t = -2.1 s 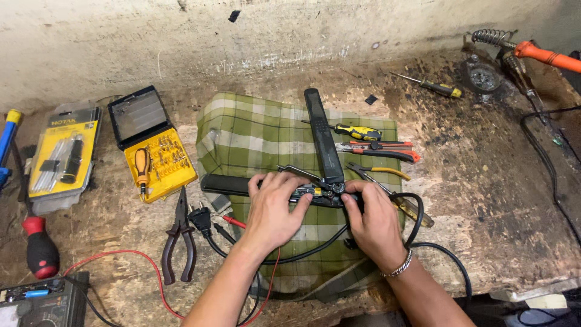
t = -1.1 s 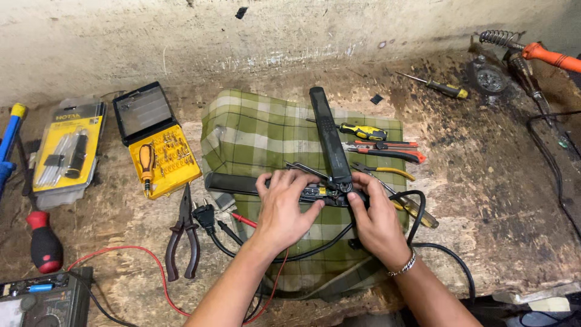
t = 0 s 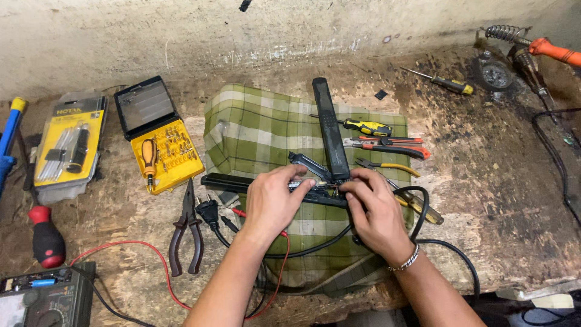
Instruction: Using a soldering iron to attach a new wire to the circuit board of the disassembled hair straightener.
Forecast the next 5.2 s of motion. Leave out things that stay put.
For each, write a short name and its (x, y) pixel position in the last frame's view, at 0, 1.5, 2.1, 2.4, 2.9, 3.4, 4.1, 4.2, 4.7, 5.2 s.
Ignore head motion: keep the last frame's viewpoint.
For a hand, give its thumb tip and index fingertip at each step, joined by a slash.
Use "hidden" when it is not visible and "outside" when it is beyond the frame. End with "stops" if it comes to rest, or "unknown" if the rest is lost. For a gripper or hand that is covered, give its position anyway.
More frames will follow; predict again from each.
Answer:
left hand: (308, 183)/(306, 172) (312, 188)/(309, 184) (308, 182)/(306, 180) (307, 183)/(305, 182) (309, 191)/(307, 186) (311, 197)/(309, 196) (319, 195)/(318, 189) (320, 197)/(319, 193) (317, 198)/(315, 193) (315, 200)/(312, 195)
right hand: (349, 193)/(342, 190) (338, 203)/(337, 194) (342, 203)/(329, 189) (334, 203)/(323, 194) (344, 194)/(345, 178) (348, 192)/(344, 177) (350, 187)/(347, 165) (348, 188)/(344, 171) (340, 174)/(348, 147) (361, 168)/(360, 157)

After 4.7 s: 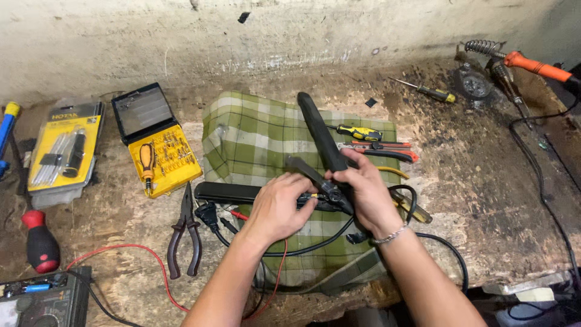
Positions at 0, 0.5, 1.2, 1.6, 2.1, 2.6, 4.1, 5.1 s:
black hair straightener: (330, 193) (333, 196) (331, 195) (330, 195) (331, 192) (327, 189) (321, 184) (318, 189)
left hand: (314, 200)/(312, 195) (312, 202)/(309, 197) (313, 203)/(309, 197) (315, 202)/(309, 195) (322, 196)/(310, 190) (314, 191)/(313, 188) (309, 182)/(309, 182) (306, 183)/(307, 184)
right hand: (336, 176)/(342, 152) (355, 171)/(354, 161) (358, 184)/(342, 160) (357, 189)/(345, 168) (348, 196)/(350, 180) (343, 194)/(337, 169) (322, 190)/(329, 188) (326, 185)/(324, 182)

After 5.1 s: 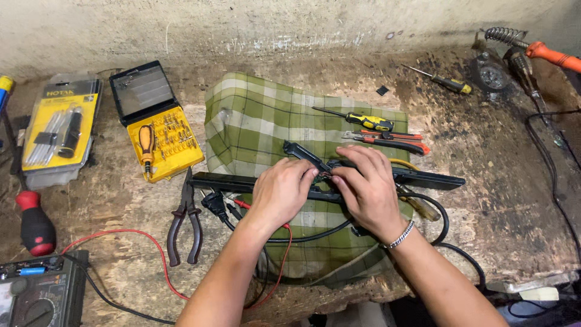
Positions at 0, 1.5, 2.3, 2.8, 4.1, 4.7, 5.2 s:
left hand: (313, 173)/(313, 174) (315, 180)/(315, 177) (315, 194)/(311, 186) (319, 198)/(318, 185) (317, 195)/(319, 184) (313, 194)/(314, 176) (312, 197)/(311, 188)
right hand: (334, 176)/(332, 172) (335, 181)/(336, 182) (330, 189)/(330, 185) (329, 194)/(327, 192) (335, 186)/(329, 183) (323, 187)/(326, 183) (321, 189)/(331, 184)

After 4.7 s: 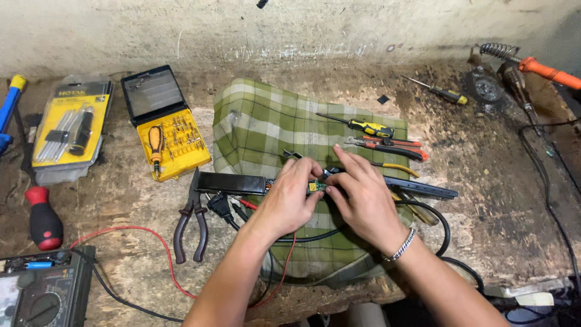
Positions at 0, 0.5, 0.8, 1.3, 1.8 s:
black power cord with plug: (331, 233) (330, 234) (331, 234) (333, 234) (352, 242)
left hand: (319, 194)/(321, 176) (318, 197)/(317, 188) (318, 198)/(316, 190) (318, 197)/(319, 189) (313, 183)/(312, 177)
right hand: (329, 188)/(331, 184) (326, 190)/(336, 186) (325, 189)/(338, 183) (338, 190)/(334, 179) (342, 290)/(335, 275)

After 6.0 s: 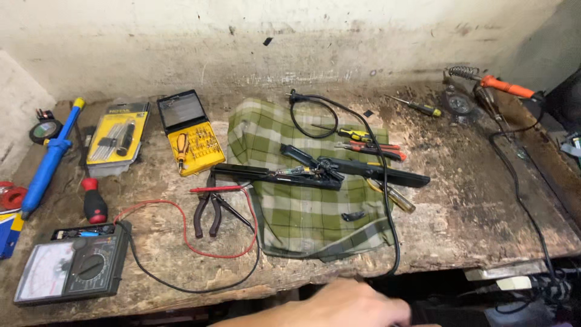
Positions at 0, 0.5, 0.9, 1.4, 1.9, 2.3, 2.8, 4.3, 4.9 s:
black power cord with plug: (389, 213) (272, 186) (268, 239) outside (250, 281) (236, 252) (290, 150) (277, 160) (266, 158)
left hand: outside (217, 134)/(222, 157) (360, 242)/(349, 201) (293, 318)/outside (111, 202)/(151, 190) (271, 160)/(292, 167) (278, 156)/(291, 158) (285, 156)/(284, 151) (276, 152)/(280, 149)

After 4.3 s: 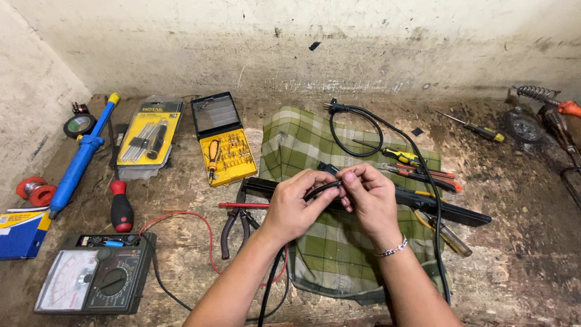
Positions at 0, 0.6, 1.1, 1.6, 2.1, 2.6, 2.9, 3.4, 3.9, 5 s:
black power cord with plug: (322, 187) (311, 185) (280, 219) (274, 232) (275, 240) (275, 233) (275, 234) (278, 234) (285, 221) (323, 183)
left hand: (335, 188)/(334, 181) (324, 181)/(329, 177) (293, 159)/(299, 165) (293, 164)/(298, 169) (296, 167)/(304, 165) (294, 164)/(304, 165) (281, 155)/(290, 165) (275, 156)/(283, 158) (281, 151)/(291, 183) (263, 222)/(278, 240)
right hand: (350, 173)/(341, 175) (331, 184)/(331, 175) (387, 194)/(379, 189) (394, 255)/(391, 242) (411, 224)/(417, 220) (411, 226)/(418, 225) (410, 195)/(414, 196) (413, 117)/(417, 117) (374, 205)/(357, 170) (406, 53)/(388, 68)

